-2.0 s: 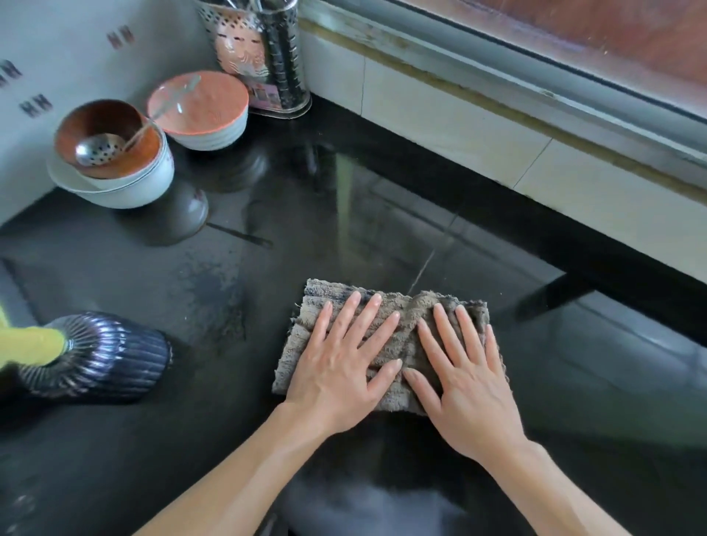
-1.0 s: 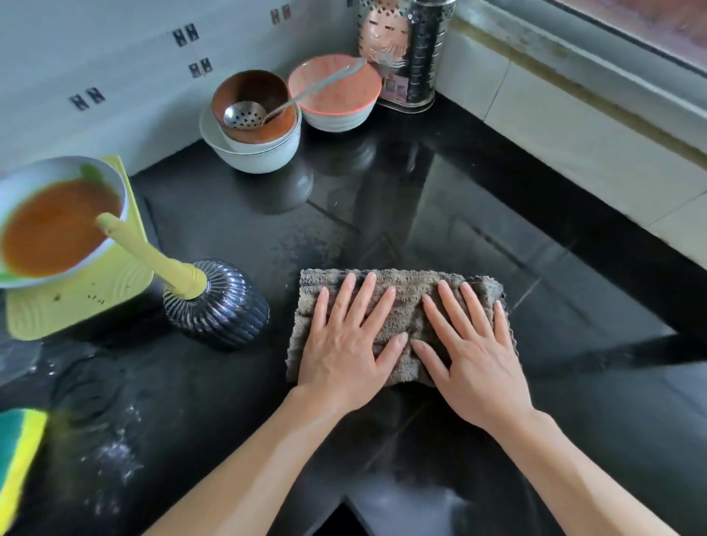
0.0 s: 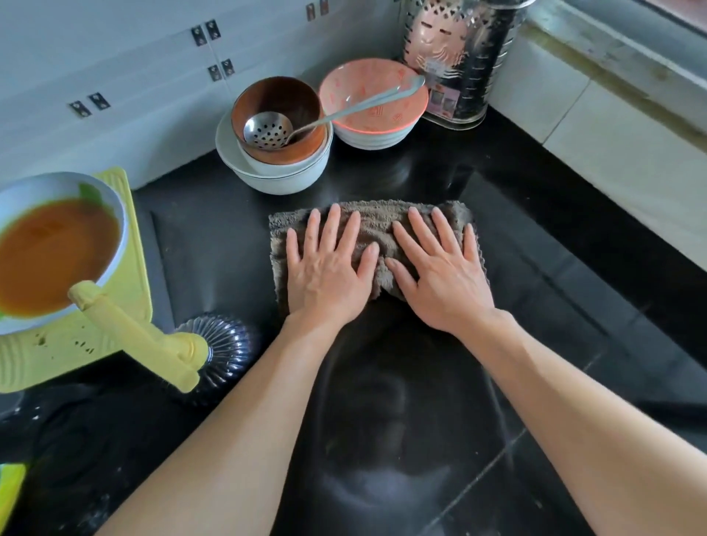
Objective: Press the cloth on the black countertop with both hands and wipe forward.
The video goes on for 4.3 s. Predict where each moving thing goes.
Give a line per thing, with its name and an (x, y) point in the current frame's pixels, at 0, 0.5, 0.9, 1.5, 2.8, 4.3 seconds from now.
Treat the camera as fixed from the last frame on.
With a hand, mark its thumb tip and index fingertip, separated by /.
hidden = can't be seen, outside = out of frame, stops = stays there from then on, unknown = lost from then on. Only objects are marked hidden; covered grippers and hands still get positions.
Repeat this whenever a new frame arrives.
gray-brown ribbed cloth: (373, 253) (424, 277) (458, 270) (481, 207) (391, 249) (585, 368)
left hand: (370, 244)/(351, 209) (427, 273)/(412, 228) (461, 267)/(455, 222) (483, 204)/(473, 170) (383, 243)/(364, 208) (596, 370)/(598, 318)
right hand: (390, 258)/(398, 221) (447, 291)/(460, 249) (478, 292)/(496, 252) (498, 217)/(514, 187) (407, 254)/(411, 213) (615, 400)/(645, 372)

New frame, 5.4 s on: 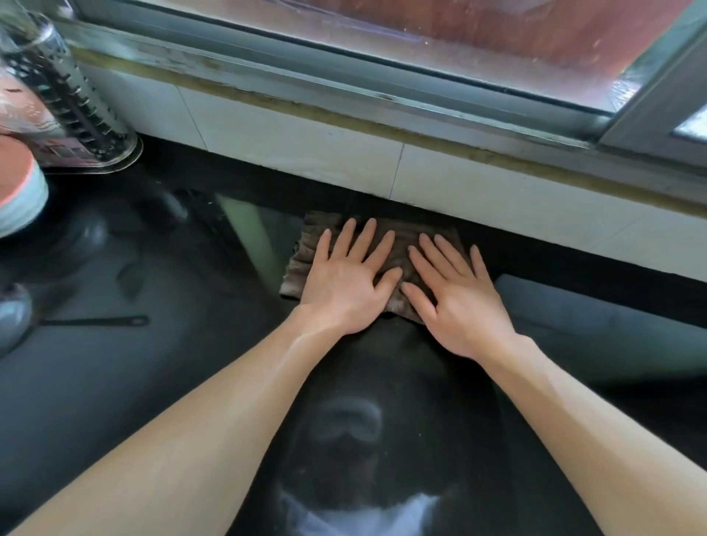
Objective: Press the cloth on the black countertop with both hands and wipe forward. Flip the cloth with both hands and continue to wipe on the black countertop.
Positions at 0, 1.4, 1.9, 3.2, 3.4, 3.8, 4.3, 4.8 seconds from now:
gray-brown ribbed cloth: (383, 269) (493, 359) outside (498, 471) (498, 474) (540, 488) outside (482, 491)
left hand: (396, 267)/(389, 228) (512, 366)/(494, 311) outside/(510, 512) (387, 527)/(392, 484) (361, 504)/(366, 483) (364, 472)/(375, 462) (357, 424)/(372, 426) (459, 493)/(451, 420)
right hand: (408, 280)/(412, 244) (529, 387)/(527, 334) outside outside outside outside outside (509, 515)/(495, 446)

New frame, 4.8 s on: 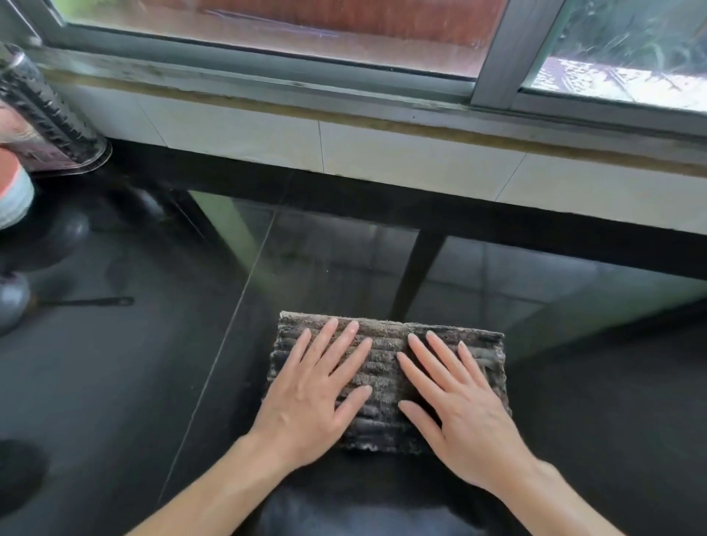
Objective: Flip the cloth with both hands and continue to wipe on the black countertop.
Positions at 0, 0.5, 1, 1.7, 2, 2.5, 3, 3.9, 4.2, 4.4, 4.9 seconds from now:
gray-brown ribbed cloth: (387, 385) (365, 243) (387, 294) (587, 495) (608, 447) (601, 290) (646, 272) outside outside outside outside
left hand: (366, 386)/(365, 337) (349, 241)/(349, 211) (370, 295)/(368, 256) (567, 500)/(542, 434) (589, 452)/(566, 393) (592, 288)/(577, 251) (637, 271)/(618, 237) outside outside outside outside
right hand: (404, 397)/(401, 354) (376, 249)/(378, 221) (402, 305)/(400, 268) (612, 526)/(586, 456) (634, 466)/(610, 406) (629, 300)/(609, 265) (675, 282)/(652, 248) outside outside outside outside

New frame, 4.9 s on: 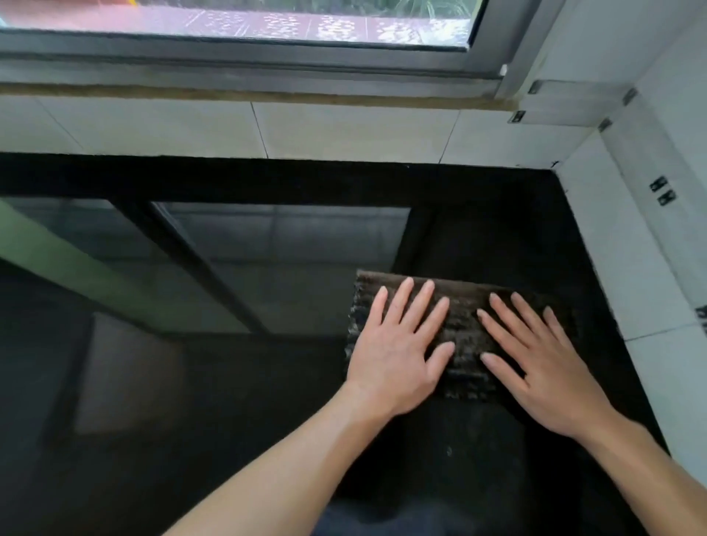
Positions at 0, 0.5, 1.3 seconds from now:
gray-brown ribbed cloth: (462, 337) (513, 458) (445, 233)
left hand: (449, 341)/(442, 294) (494, 468)/(482, 405) (432, 234)/(425, 202)
right hand: (484, 353)/(478, 311) (535, 473)/(522, 408) (459, 236)/(456, 209)

